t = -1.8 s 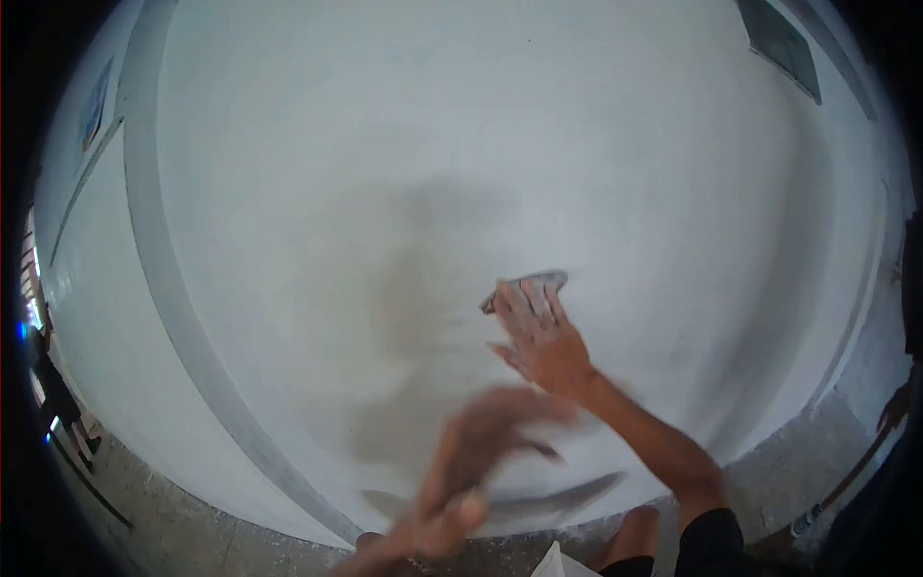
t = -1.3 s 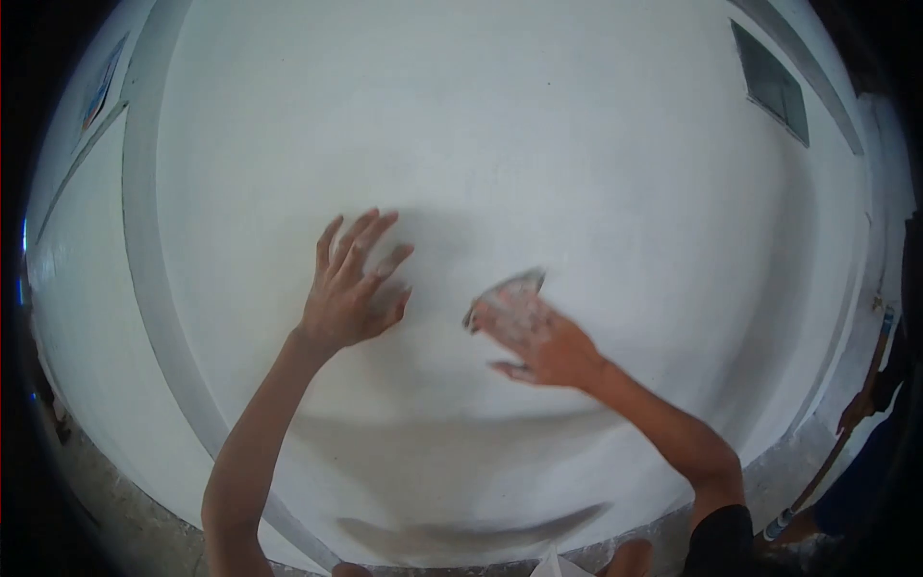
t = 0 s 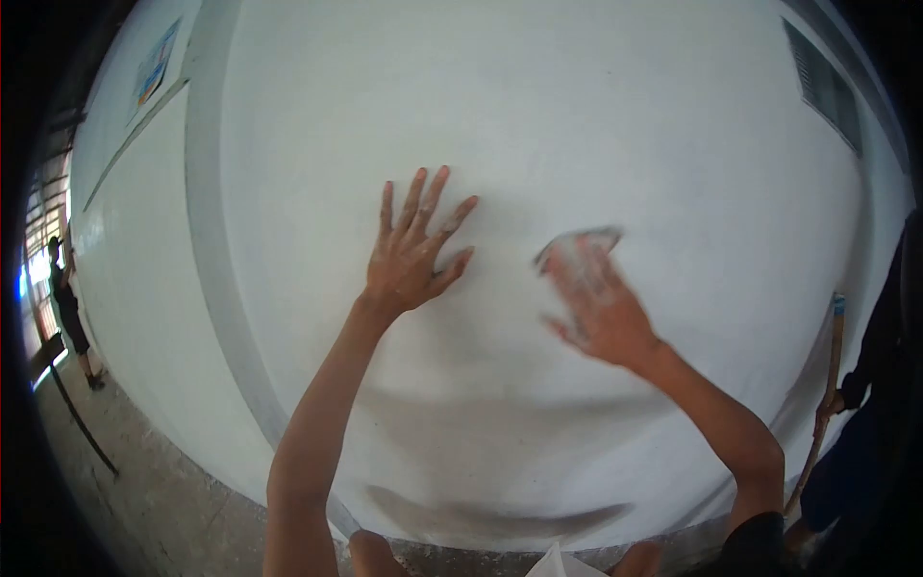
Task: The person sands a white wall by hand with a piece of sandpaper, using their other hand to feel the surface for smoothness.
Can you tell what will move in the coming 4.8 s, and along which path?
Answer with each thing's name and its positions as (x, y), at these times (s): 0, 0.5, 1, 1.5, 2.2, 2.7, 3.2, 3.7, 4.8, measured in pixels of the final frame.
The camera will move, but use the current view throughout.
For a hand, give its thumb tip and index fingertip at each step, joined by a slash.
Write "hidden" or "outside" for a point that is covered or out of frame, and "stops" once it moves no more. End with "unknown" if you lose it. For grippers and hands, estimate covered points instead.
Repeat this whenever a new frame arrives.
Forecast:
folded grey sandpaper: (577, 248) (562, 282) (552, 319) (545, 279) (522, 238) (521, 228) (503, 216) (502, 272) (600, 339)
left hand: (463, 251)/(476, 199) (460, 242)/(475, 192) (437, 237)/(452, 188) (406, 214)/(412, 164) (394, 190)/(396, 137) (367, 160)/(369, 116) (389, 163)/(394, 122) stops
right hand: (552, 324)/(549, 268) (544, 355)/(540, 304) (546, 375)/(531, 331) (533, 333)/(528, 287) (506, 305)/(498, 255) (489, 298)/(484, 245) (476, 289)/(476, 239) (473, 329)/(473, 288) (547, 367)/(581, 336)

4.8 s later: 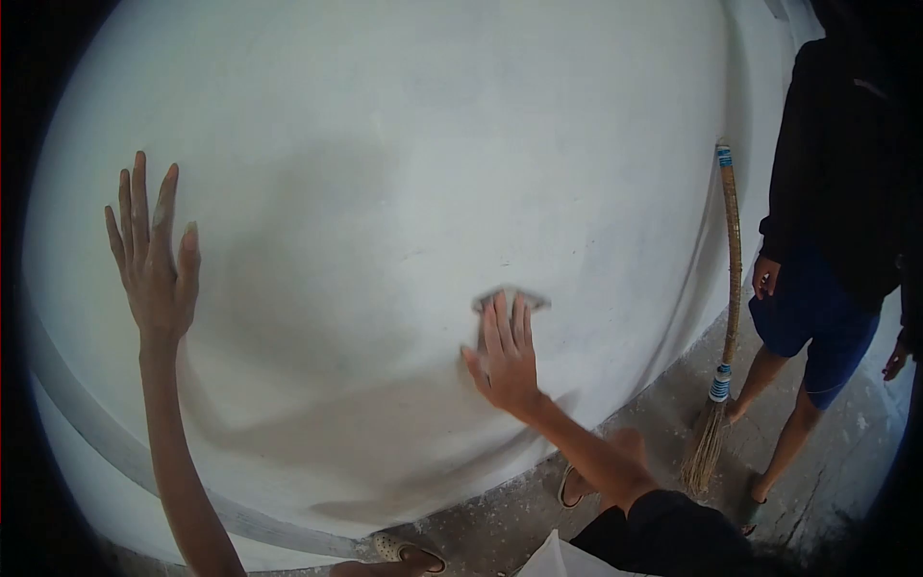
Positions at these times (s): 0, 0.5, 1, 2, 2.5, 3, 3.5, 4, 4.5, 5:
folded grey sandpaper: (511, 301) (495, 278) (476, 249) (287, 147) (279, 103) outside outside (251, 102) (248, 74) outside
left hand: (194, 220)/(178, 163) (194, 224)/(178, 165) (194, 220)/(173, 163) (128, 235)/(117, 175) unknown

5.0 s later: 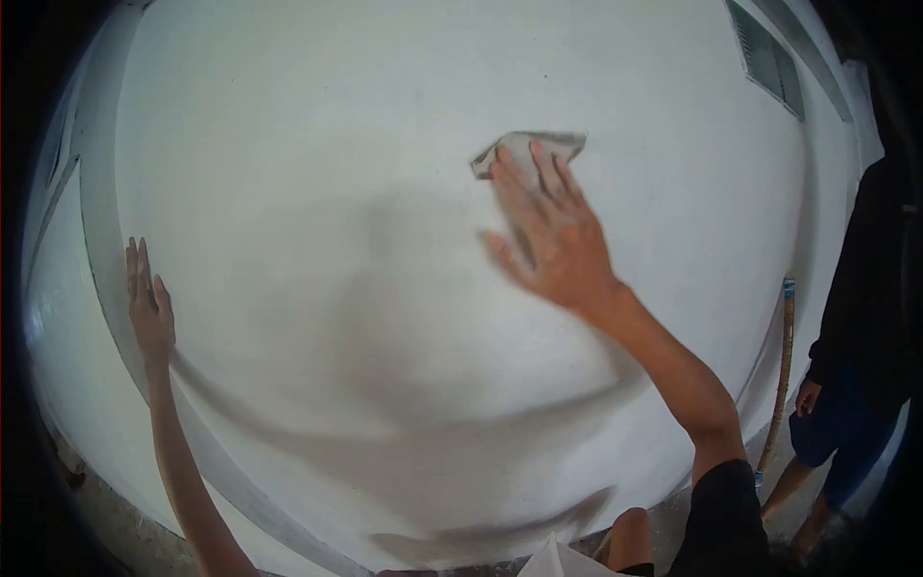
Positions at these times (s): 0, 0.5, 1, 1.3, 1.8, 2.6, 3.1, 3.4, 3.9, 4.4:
folded grey sandpaper: (526, 154) (485, 262) (569, 154) (546, 176) (497, 251) (516, 252) (439, 329) (449, 250) (500, 275) (541, 262)
right hand: (492, 246)/(492, 177) (499, 313)/(475, 264) (539, 241)/(538, 184) (518, 279)/(508, 230) (503, 308)/(492, 295) (491, 296)/(515, 241) (420, 374)/(431, 306) (413, 331)/(430, 254) (467, 346)/(482, 275) (499, 327)/(520, 261)

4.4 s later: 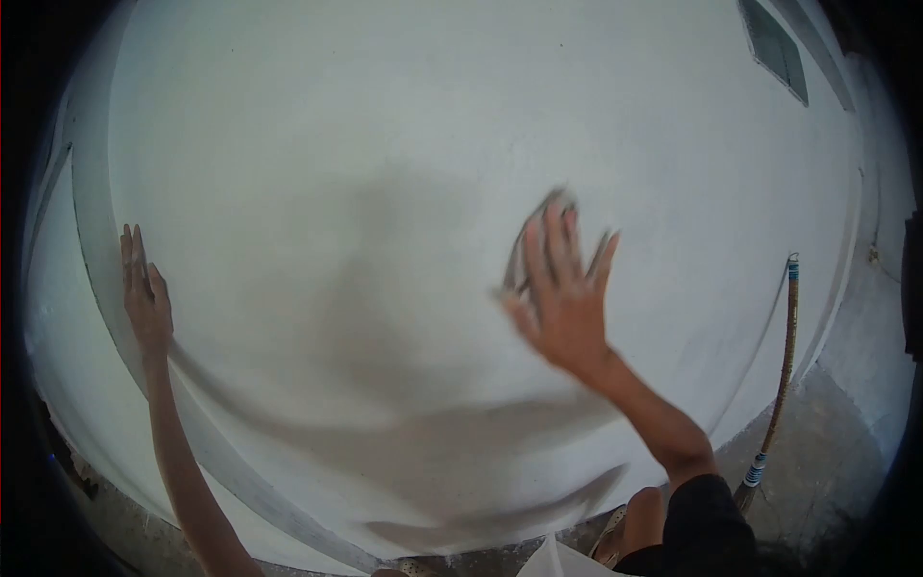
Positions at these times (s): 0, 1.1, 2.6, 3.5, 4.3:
folded grey sandpaper: (541, 239) (487, 418) (464, 386) (552, 418) (569, 413)
left hand: (147, 264)/(137, 229) (151, 263)/(138, 228) (148, 262)/(137, 227) (493, 474)/(541, 459) (564, 425)/(564, 423)
right hand: (496, 308)/(517, 238) (483, 447)/(479, 407) (461, 424)/(459, 375) (540, 446)/(544, 425) (609, 434)/(616, 425)

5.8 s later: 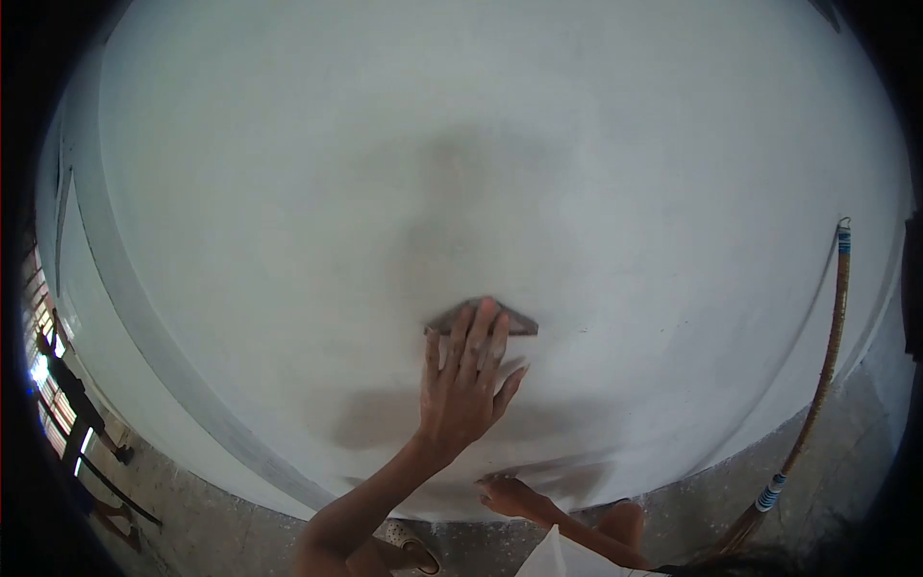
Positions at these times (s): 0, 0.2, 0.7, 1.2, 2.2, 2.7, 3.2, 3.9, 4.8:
folded grey sandpaper: (482, 319) (484, 310) (510, 330) (539, 336) (504, 357) (421, 322) (398, 347) (334, 257) (337, 133)
left hand: (521, 374)/(503, 317) (533, 363)/(502, 305) (534, 376)/(525, 324) (540, 377)/(551, 329) (499, 400)/(518, 359) (469, 404)/(469, 354) (414, 394)/(406, 342) (374, 326)/(345, 250) (439, 223)/(389, 135)

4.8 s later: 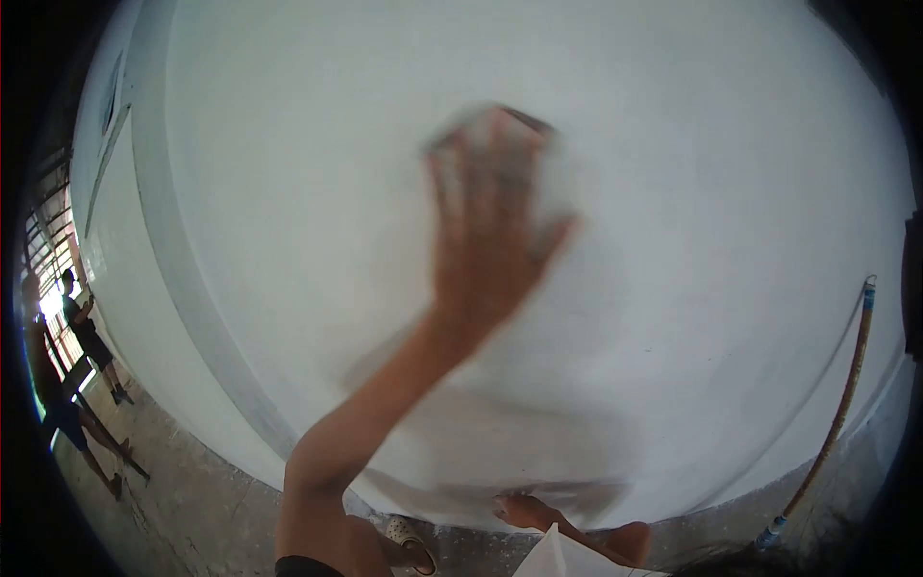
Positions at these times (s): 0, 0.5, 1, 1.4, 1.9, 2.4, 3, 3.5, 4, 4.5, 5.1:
folded grey sandpaper: (489, 134) (465, 267) (374, 310) (373, 328) (401, 373) (389, 385) (399, 399) (492, 474) (503, 460) (495, 464) (495, 464)
left hand: (563, 235)/(544, 149) (507, 335)/(487, 271) (444, 358)/(400, 310) (429, 366)/(386, 326) (436, 403)/(410, 368) (407, 413)/(395, 385) (413, 424)/(405, 414) (483, 479)/(481, 472) (486, 484)/(496, 471) (531, 530)/(629, 526) (510, 566)/(607, 567)
right hand: (493, 516)/(497, 505) (493, 517)/(493, 504) (488, 523)/(487, 511) (490, 521)/(488, 507) (479, 512)/(478, 498) (479, 515)/(478, 501) (483, 509)/(482, 497) (501, 468)/(491, 456) (507, 467)/(496, 468) stops

